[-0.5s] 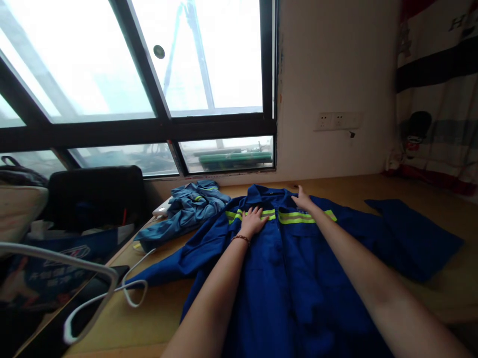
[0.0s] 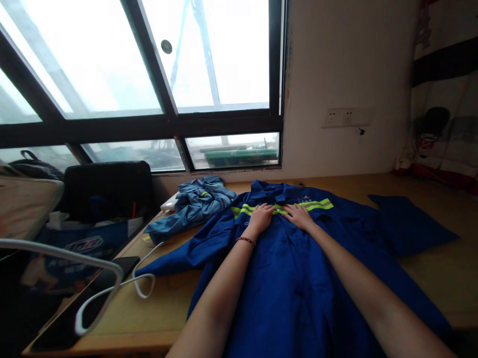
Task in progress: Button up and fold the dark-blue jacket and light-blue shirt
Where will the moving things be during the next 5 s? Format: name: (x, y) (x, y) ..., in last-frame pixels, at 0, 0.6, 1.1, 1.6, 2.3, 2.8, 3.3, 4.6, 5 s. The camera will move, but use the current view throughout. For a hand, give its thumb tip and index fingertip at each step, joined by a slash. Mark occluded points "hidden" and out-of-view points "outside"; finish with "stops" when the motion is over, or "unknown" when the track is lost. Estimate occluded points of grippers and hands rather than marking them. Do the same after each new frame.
left hand: (272, 214)/(276, 210) (277, 219)/(283, 218) (278, 218)/(280, 217) (281, 220)/(279, 217) (279, 216)/(277, 213) (281, 212)/(280, 215) (279, 212)/(276, 214) (280, 209)/(278, 203) (278, 206)/(277, 196)
right hand: (282, 216)/(281, 208) (281, 224)/(284, 221) (284, 224)/(282, 220) (296, 212)/(289, 209) (289, 217)/(283, 212) (284, 215)/(283, 215) (282, 219)/(282, 211) (286, 228)/(287, 225) (287, 226)/(286, 225)

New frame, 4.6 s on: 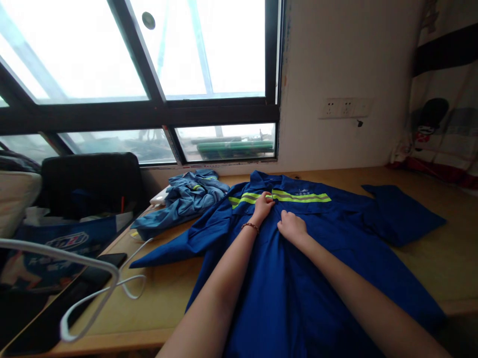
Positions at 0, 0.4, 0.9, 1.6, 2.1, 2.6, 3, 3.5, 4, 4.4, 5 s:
left hand: (275, 203)/(273, 196) (273, 199)/(272, 190) (276, 211)/(277, 208) (280, 212)/(277, 216) (278, 215)/(276, 215) (278, 213)/(277, 215) (280, 214)/(276, 217) (278, 219)/(273, 212) stops
right hand: (282, 222)/(283, 219) (282, 220)/(281, 219) (283, 220)/(284, 221) (286, 207)/(289, 213) (283, 210)/(287, 218) (282, 212)/(282, 216) (280, 221)/(279, 218) (279, 220)/(280, 216) (282, 213)/(286, 218) (282, 215)/(288, 219) (289, 210)/(289, 212)

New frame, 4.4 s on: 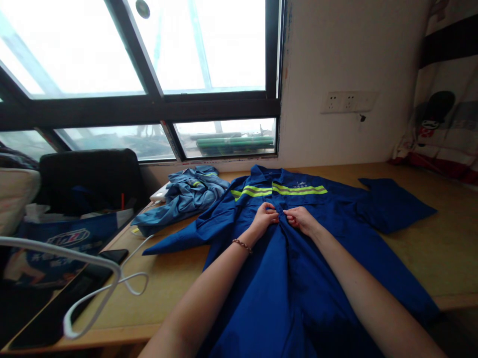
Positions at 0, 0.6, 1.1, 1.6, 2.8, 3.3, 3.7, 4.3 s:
dark-blue jacket with reflective stripes: (287, 243) (288, 243) (287, 244) (284, 246) (288, 240) (294, 238) (292, 240) (288, 227)
left hand: (281, 214)/(274, 208) (282, 214)/(275, 208) (282, 214)/(282, 209) (281, 210)/(279, 207) (280, 201)/(280, 200) (286, 234)/(288, 216) (283, 237)/(282, 233) (283, 211)/(281, 211)
right hand: (283, 211)/(289, 216) (290, 206)/(290, 208) (288, 208)/(288, 210) (286, 224)/(289, 220) (292, 230)/(291, 230) unknown

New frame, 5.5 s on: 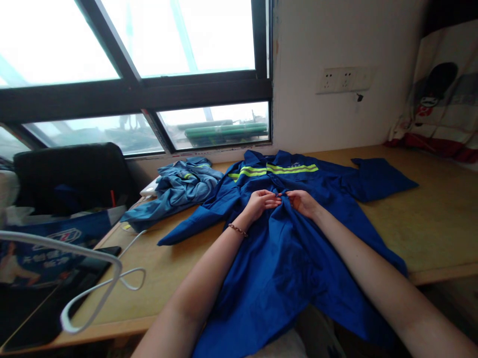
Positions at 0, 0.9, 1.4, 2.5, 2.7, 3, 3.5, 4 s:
dark-blue jacket with reflective stripes: (284, 217) (283, 216) (283, 216) (283, 216) (283, 216) (281, 205) (284, 200) (294, 198)
left hand: (276, 195)/(274, 196) (278, 195)/(278, 198) (277, 195)/(273, 196) (278, 197)/(273, 193) (279, 198)/(274, 194) (278, 198)/(274, 194) (278, 194)/(278, 185) (285, 211)/(297, 207)
right hand: (288, 196)/(281, 194) (280, 198)/(281, 198) (278, 203)/(276, 191) (282, 194)/(280, 197) (285, 190)/(283, 192) (278, 220)/(273, 212) (290, 195)/(287, 194) (300, 197)/(301, 195)

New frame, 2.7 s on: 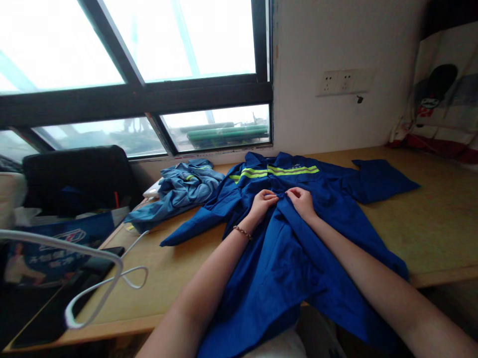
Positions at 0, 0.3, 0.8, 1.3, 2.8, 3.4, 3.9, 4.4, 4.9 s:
dark-blue jacket with reflective stripes: (284, 217) (281, 207) (284, 202) (294, 200) (295, 203) (291, 203) stops
left hand: (279, 199)/(275, 195) (278, 200)/(275, 195) (279, 195)/(279, 187) (286, 212)/(297, 208) (293, 217)/(288, 221) (264, 189)/(265, 193) (293, 215)/(290, 218) (287, 207)/(283, 209) (286, 208)/(283, 208)
right hand: (285, 191)/(284, 193) (279, 221)/(274, 213) (290, 197)/(287, 195) (301, 198)/(301, 196) (306, 185)/(306, 187) (307, 195)/(304, 188) (295, 200)/(297, 194) (293, 210)/(294, 201) (295, 201)/(300, 199)

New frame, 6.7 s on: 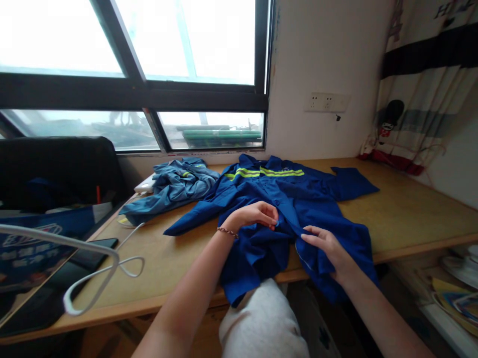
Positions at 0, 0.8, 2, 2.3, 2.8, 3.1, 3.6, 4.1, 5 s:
dark-blue jacket with reflective stripes: (282, 204) (274, 187) (279, 188) (278, 189) (277, 189) (276, 190) stops
left hand: (274, 223)/(275, 222) (273, 194)/(273, 194) (275, 195)/(272, 196) (275, 194)/(273, 195) (275, 194)/(274, 196) (277, 197)/(275, 199) (272, 195)/(271, 198) (269, 193)/(264, 192) (271, 194)/(265, 191)
right hand: (305, 240)/(300, 238) (277, 191)/(276, 191) (288, 196)/(283, 195) (288, 192)/(280, 193) (285, 192)/(278, 195) (278, 197)/(278, 197) (273, 200)/(273, 197) (272, 199)/(272, 193) (276, 192)/(271, 191)

